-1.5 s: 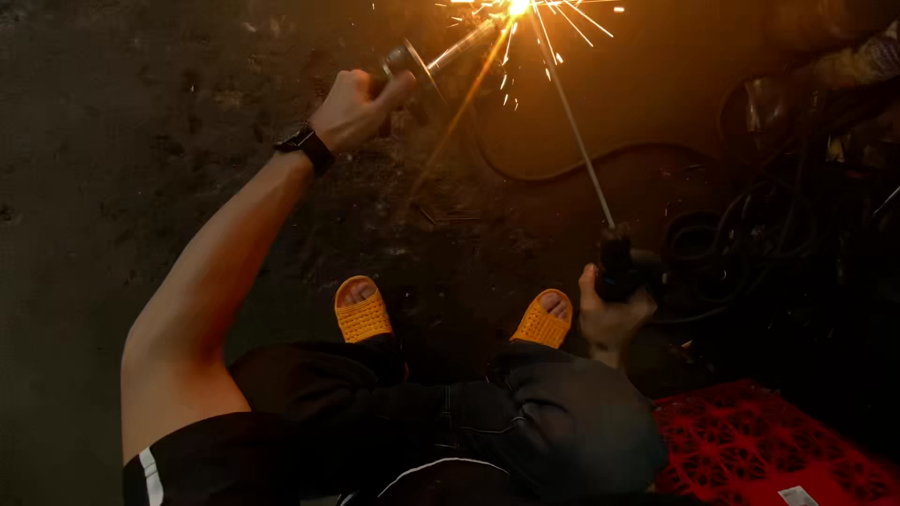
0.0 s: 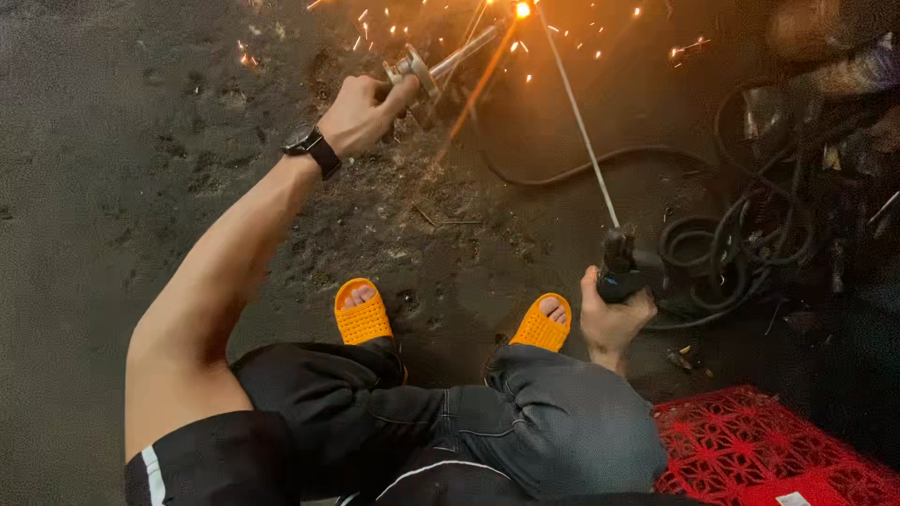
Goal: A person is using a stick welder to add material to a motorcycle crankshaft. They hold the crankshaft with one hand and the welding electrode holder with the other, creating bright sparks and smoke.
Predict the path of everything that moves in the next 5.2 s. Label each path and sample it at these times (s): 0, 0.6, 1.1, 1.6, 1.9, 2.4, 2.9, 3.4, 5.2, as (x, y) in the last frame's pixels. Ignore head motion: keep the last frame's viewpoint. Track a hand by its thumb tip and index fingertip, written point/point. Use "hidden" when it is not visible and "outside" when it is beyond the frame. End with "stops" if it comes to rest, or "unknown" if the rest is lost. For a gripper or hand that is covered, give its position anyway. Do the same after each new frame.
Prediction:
steel motorcycle crankshaft: (420, 77) (420, 79) (420, 78) (413, 78) (415, 83) (417, 84) (428, 84) (273, 160) (337, 203)
blue electrode holder with welding rod: (620, 263) (614, 257) (611, 256) (657, 260) (714, 255) (582, 182) (586, 198) stops
metal chipping hammer: hidden hidden hidden hidden hidden hidden hidden outside (444, 51)
left hand: (415, 84)/(384, 123) (410, 78)/(374, 131) (405, 75)/(399, 129) (406, 65)/(376, 122) (391, 73)/(353, 113) (397, 85)/(386, 140) (444, 122)/(412, 141) (306, 192)/(288, 187) (317, 213)/(359, 234)
right hand: (598, 273)/(604, 279) (595, 270)/(604, 278) (592, 269)/(603, 275) (622, 268)/(623, 275) (680, 281)/(684, 268) (590, 222)/(610, 195) (663, 281)/(685, 273) outside (408, 43)/(404, 77)

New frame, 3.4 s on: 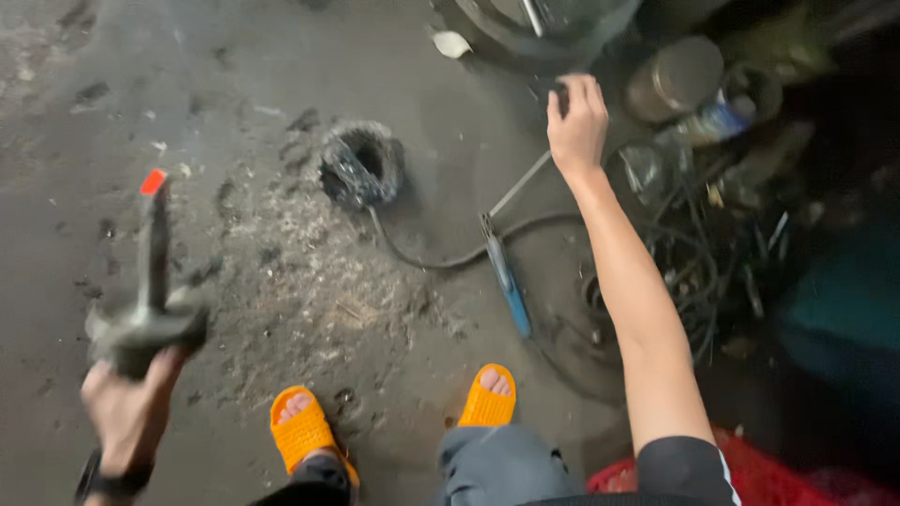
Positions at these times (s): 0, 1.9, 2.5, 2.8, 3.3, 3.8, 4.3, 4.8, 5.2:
steel motorcycle crankshaft: (149, 316) (251, 324) (226, 344) (229, 342) (230, 342) (233, 341) (228, 345) (216, 346) (210, 349)
metal chipping hammer: (533, 14) (288, 205) (239, 304) (236, 308) (229, 304) (233, 305) (229, 306) (232, 304) (219, 308)
left hand: (186, 341)/(173, 336) (231, 338)/(278, 350) (203, 360)/(253, 365) (207, 361)/(256, 364) (212, 361)/(256, 361) (215, 362)/(257, 361) (210, 363)/(251, 362) (214, 356)/(249, 378) (215, 359)/(245, 383)
right hand: (556, 96)/(558, 89) (245, 209)/(256, 231) (218, 313)/(218, 303) (219, 316)/(215, 308) (213, 310)/(209, 303) (213, 311)/(211, 305) (207, 310)/(203, 305) (207, 312)/(206, 308) (188, 310)/(184, 307)

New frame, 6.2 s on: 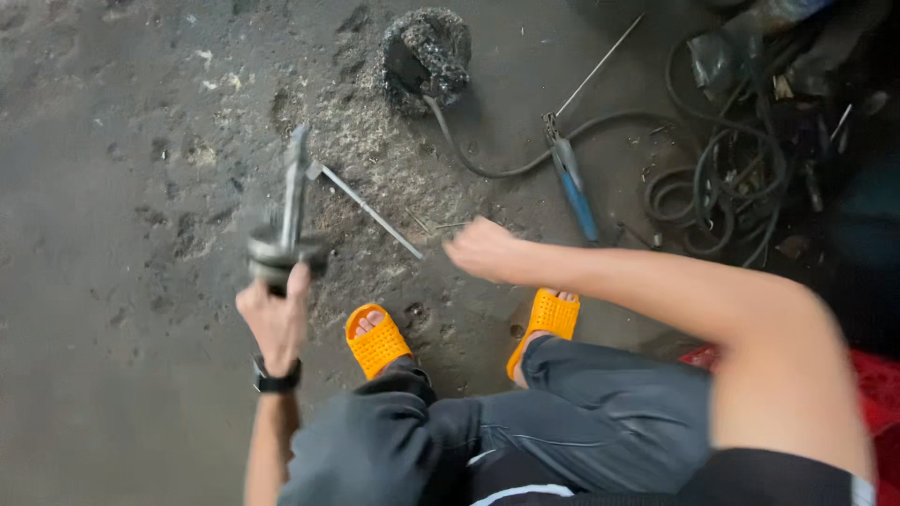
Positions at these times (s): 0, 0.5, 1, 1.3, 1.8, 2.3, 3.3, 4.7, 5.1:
steel motorcycle crankshaft: (287, 249) (388, 96) (393, 101) (396, 105) (396, 103) (392, 103) (386, 107) (394, 103) (392, 103)
blue electrode holder with welding rod: (568, 174) (568, 174) (561, 173) (668, 198) (639, 239) (603, 240) stops
left hand: (305, 265)/(297, 292) (411, 123)/(385, 160) (414, 129)/(384, 161) (416, 127)/(385, 163) (415, 129)/(395, 148) (414, 130)/(392, 151) (412, 134)/(409, 145) (390, 110)/(382, 126) (412, 127)/(396, 153)
right hand: (461, 268)/(446, 249) (596, 237)/(600, 226) (566, 208)/(583, 194) (634, 241)/(661, 231) (616, 269)/(636, 268) (592, 267)/(612, 267) (586, 262)/(603, 257) (588, 259)/(601, 253) (587, 264)/(611, 260)

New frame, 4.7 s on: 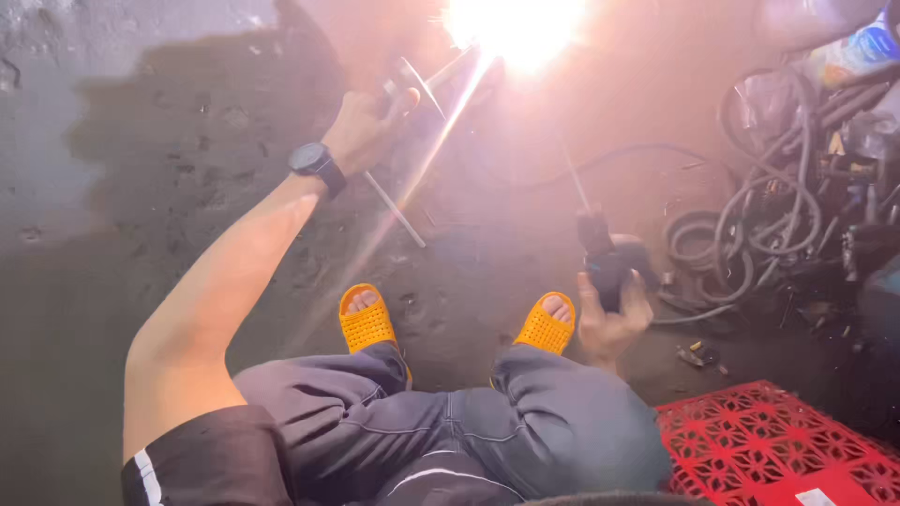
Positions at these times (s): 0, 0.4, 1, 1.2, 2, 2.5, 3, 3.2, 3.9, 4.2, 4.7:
left hand: (409, 96)/(399, 110) (429, 116)/(410, 139) (415, 102)/(379, 140) (417, 101)/(374, 136) (419, 101)/(373, 133) (418, 99)/(392, 134) (434, 121)/(388, 140) (430, 113)/(405, 141) (411, 97)/(407, 132) (411, 100)/(397, 149) (417, 105)/(381, 143)

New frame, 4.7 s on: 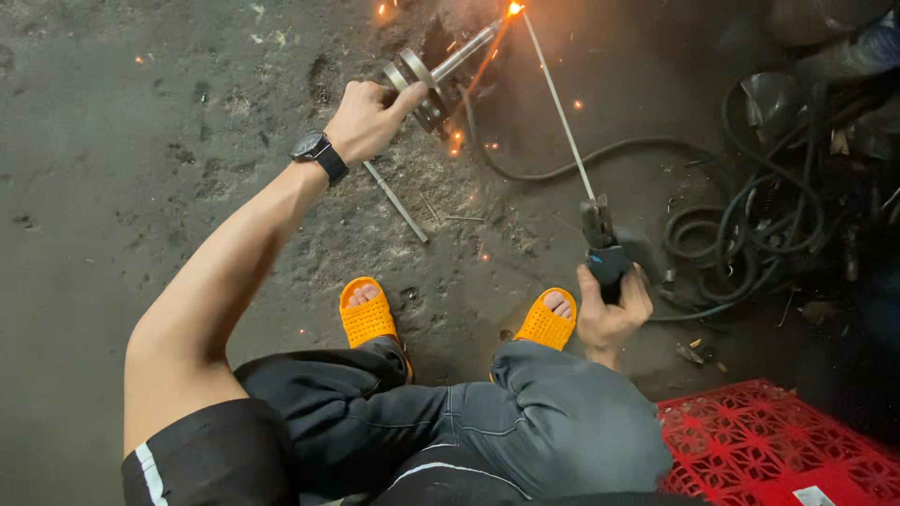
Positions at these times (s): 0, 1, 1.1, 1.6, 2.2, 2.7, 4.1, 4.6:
blue electrode holder with welding rod: (603, 246) (604, 247) (602, 245) (601, 245) (600, 247) (608, 252) (600, 245) (605, 201)
left hand: (422, 94)/(386, 132) (429, 104)/(412, 132) (424, 98)/(401, 129) (408, 79)/(373, 128) (400, 71)/(383, 127) (415, 81)/(378, 122) (406, 72)/(386, 125) (410, 72)/(409, 131)
right hand: (586, 272)/(606, 281) (586, 275)/(611, 279) (585, 272)/(609, 281) (583, 274)/(606, 279) (587, 269)/(601, 267) (588, 275)/(610, 277) (586, 269)/(606, 263) (593, 237)/(610, 231)

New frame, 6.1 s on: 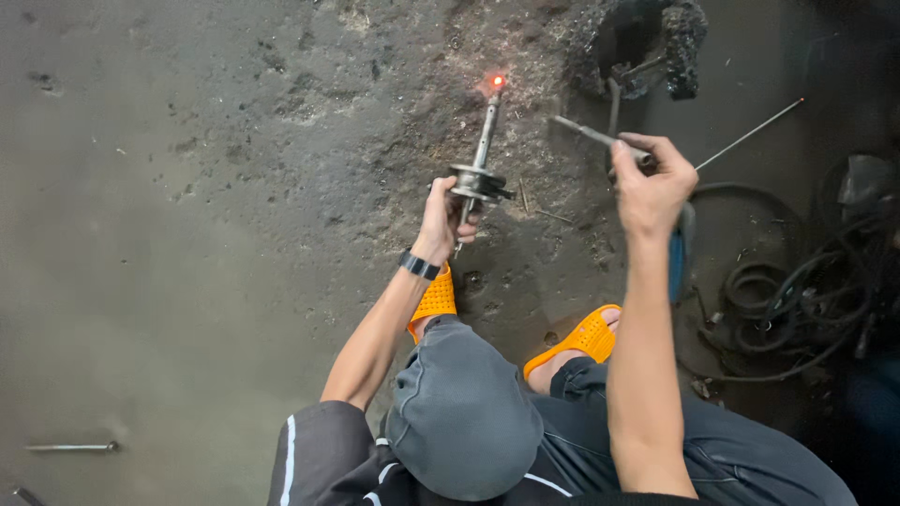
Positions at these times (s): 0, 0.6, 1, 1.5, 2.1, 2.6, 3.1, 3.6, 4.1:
metal chipping hammer: (607, 141) (551, 138) (545, 135) (545, 130) (530, 136) stops
left hand: (454, 182)/(475, 209) (450, 170)/(488, 199) (461, 179)/(491, 199) (463, 182)/(491, 198) (458, 180)/(489, 200) stops
right hand: (613, 153)/(617, 142) (551, 142)/(542, 130) (539, 138)/(534, 123) (537, 135)/(532, 121) (531, 138)/(526, 124) stops

